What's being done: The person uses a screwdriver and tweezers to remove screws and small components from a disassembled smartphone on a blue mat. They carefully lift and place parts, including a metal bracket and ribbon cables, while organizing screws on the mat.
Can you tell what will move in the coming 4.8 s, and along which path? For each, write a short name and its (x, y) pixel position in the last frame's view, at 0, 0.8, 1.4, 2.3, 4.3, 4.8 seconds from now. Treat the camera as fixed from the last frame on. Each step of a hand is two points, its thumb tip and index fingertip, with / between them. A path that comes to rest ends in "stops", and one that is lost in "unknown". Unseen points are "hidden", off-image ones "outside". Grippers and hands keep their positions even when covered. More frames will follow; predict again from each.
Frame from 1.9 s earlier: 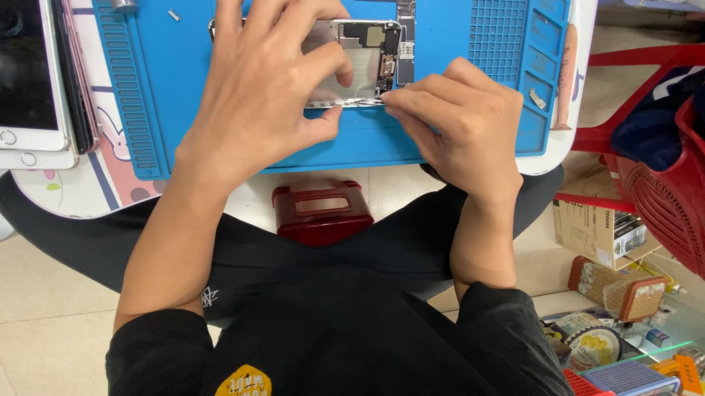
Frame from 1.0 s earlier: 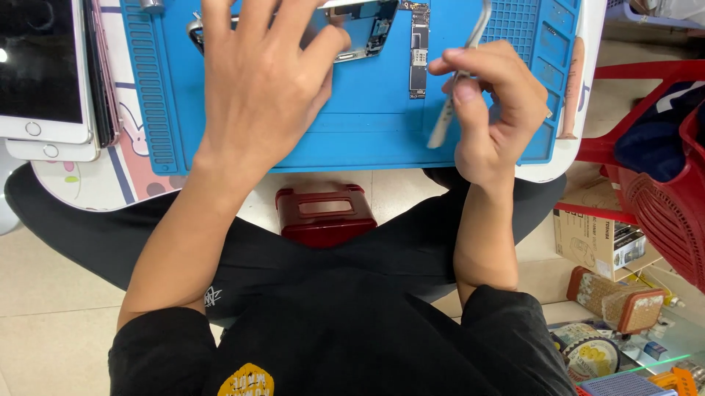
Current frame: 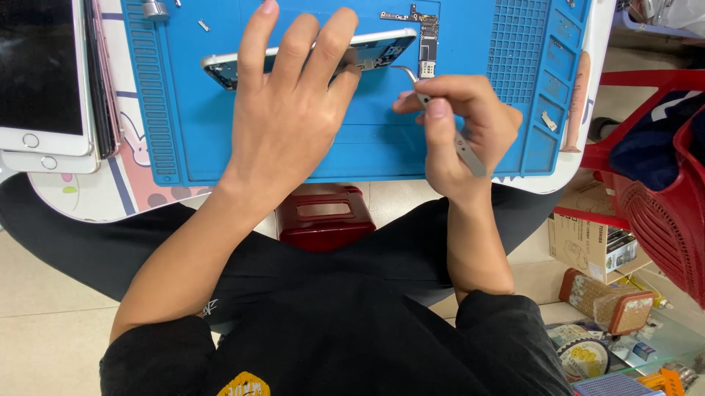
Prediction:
opened silver smartphone housing: (311, 58) (311, 58) (312, 57) (312, 56) (328, 53) (330, 51)
curved metal tweezers: (445, 123) (405, 120) (406, 121) (403, 121) hidden hidden
right hand: (436, 98)/(420, 87) (394, 97)/(381, 99) stops

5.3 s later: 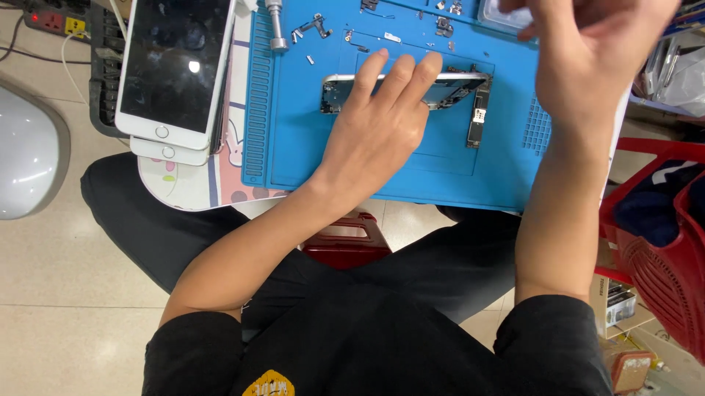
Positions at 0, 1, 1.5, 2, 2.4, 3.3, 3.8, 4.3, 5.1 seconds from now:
opened silver smartphone housing: (405, 92) (391, 87) (390, 87) (390, 83) (391, 80) (388, 80) (390, 85) stops
curved metal tweezers: hidden (491, 125) (489, 123) (467, 166) (455, 155) (457, 163) (497, 134) (490, 121) (485, 122)
left hand: (409, 93)/(402, 119) (424, 87)/(410, 110) (420, 84)/(412, 109) (417, 84)/(409, 114) (424, 84)/(413, 111) (420, 97)/(412, 106) (418, 89)/(408, 111) (414, 87)/(407, 108) (412, 87)/(405, 110)
right hand: outside/(531, 2) (466, 115)/(454, 124) (463, 112)/(453, 121) (447, 143)/(451, 147) (449, 143)/(443, 146) (440, 141)/(444, 141) (475, 120)/(469, 122) (466, 107)/(459, 113) (464, 108)/(457, 115)

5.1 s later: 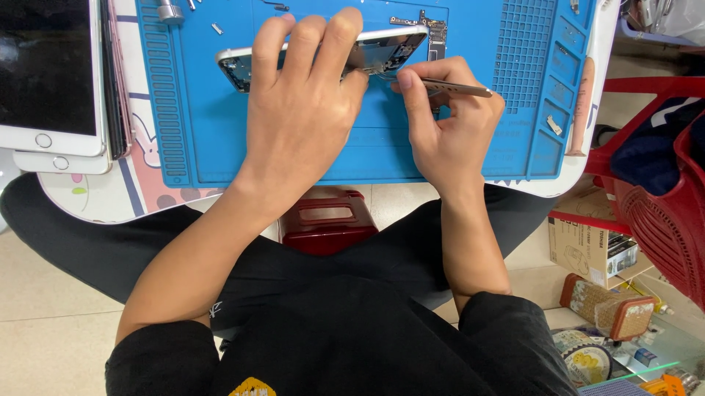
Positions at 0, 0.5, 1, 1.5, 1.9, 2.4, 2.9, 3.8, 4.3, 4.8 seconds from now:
opened silver smartphone housing: (322, 57) (321, 57) (322, 56) (321, 56) (322, 57) (326, 56) (322, 54) (344, 46) stops
curved metal tweezers: (436, 84) (440, 85) (438, 85) (438, 85) (517, 119) (557, 121) (541, 120) hidden hidden hidden
left hand: (345, 50)/(343, 80) (343, 52)/(342, 81) (345, 50)/(342, 81) (344, 49)/(342, 80) (349, 53)/(344, 83) (353, 53)/(346, 82) (353, 55)/(347, 77) (349, 51)/(342, 74) (353, 53)/(355, 55) (343, 50)/(344, 78)
right hand: (408, 69)/(404, 78) (413, 69)/(408, 77) (410, 69)/(406, 76) (409, 70)/(406, 77) (485, 90)/(485, 81) (551, 99)/(553, 77) (530, 121)/(543, 82) unknown

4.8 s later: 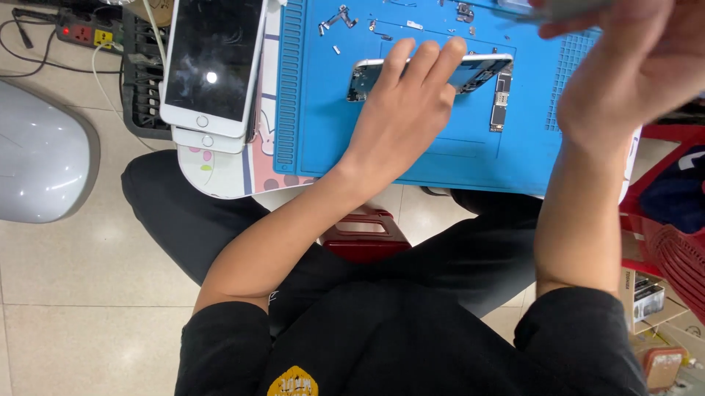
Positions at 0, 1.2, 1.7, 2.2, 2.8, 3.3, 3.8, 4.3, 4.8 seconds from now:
opened silver smartphone housing: (430, 76) (413, 71) stops
gray precision screwdriver: hidden (501, 90) (502, 71) (502, 74) (511, 78) (505, 72) (499, 74) stops
left hand: (432, 78)/(429, 100) (449, 90)/(436, 82) (449, 88)/(433, 79) (447, 84)/(430, 83) (444, 87)/(429, 88) (446, 79)/(430, 81) (444, 81)/(430, 90) (442, 80)/(426, 92) (435, 70)/(424, 98)

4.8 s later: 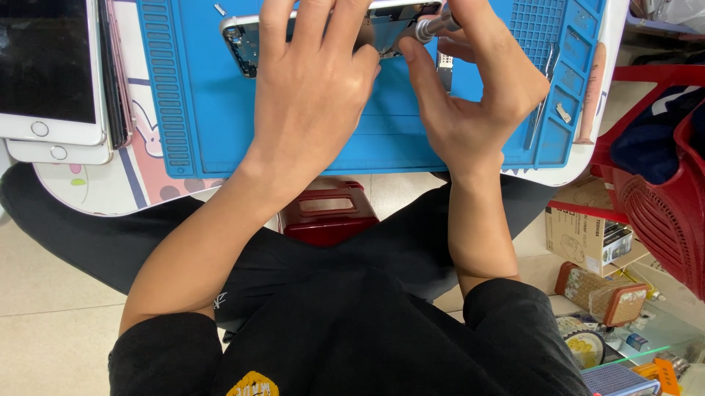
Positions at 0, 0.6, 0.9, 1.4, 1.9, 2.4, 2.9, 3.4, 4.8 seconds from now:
opened silver smartphone housing: (331, 36) (330, 37) (332, 33) (330, 36) (326, 33) (328, 35) (326, 32) (323, 30) (345, 42)
gray precision screwdriver: (423, 30) (419, 15) (406, 19) (419, 11) (417, 7) (413, 14) (393, 17) (559, 18) (400, 93)
left hand: (357, 29)/(348, 69) (344, 31)/(346, 74) (352, 32)/(354, 57) (368, 40)/(351, 57) (374, 49)/(357, 51) (370, 42)/(356, 52) (371, 43)/(353, 56) (352, 46)/(356, 44) (305, 15)/outside
right hand: (410, 31)/outside outside (421, 0)/outside outside outside/(432, 5) outside/(420, 8) outside/(435, 2) (532, 34)/outside (413, 81)/(381, 71)

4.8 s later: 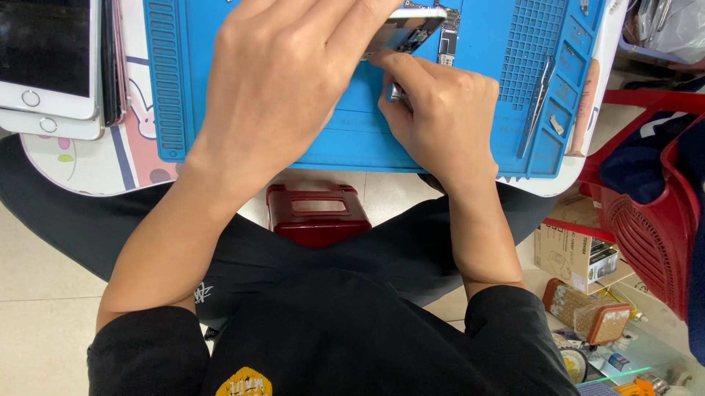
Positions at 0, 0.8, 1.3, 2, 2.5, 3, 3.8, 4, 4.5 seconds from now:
opened silver smartphone housing: (344, 33) (332, 49) (362, 87) (350, 92) (343, 88) (364, 81) (362, 66) (363, 67) (368, 70)
curved metal tweezers: (536, 107) (536, 107) (536, 107) (536, 107) (536, 107) (536, 107) (539, 109) (543, 111) (568, 54)
gray precision screwdriver: (397, 92) (421, 101) (591, 145) hidden hidden outside stops
left hand: (305, 3)/outside (349, 39)/(330, 44) (391, 81)/(372, 84) (372, 89)/(345, 79) (367, 84)/(354, 90) (391, 82)/(370, 78) (386, 43)/(386, 47) (387, 46)/(389, 47) (408, 64)/(388, 61)
right hand: (410, 81)/(378, 68) (402, 80)/(391, 70) (642, 172)/(603, 116) outside outside unknown

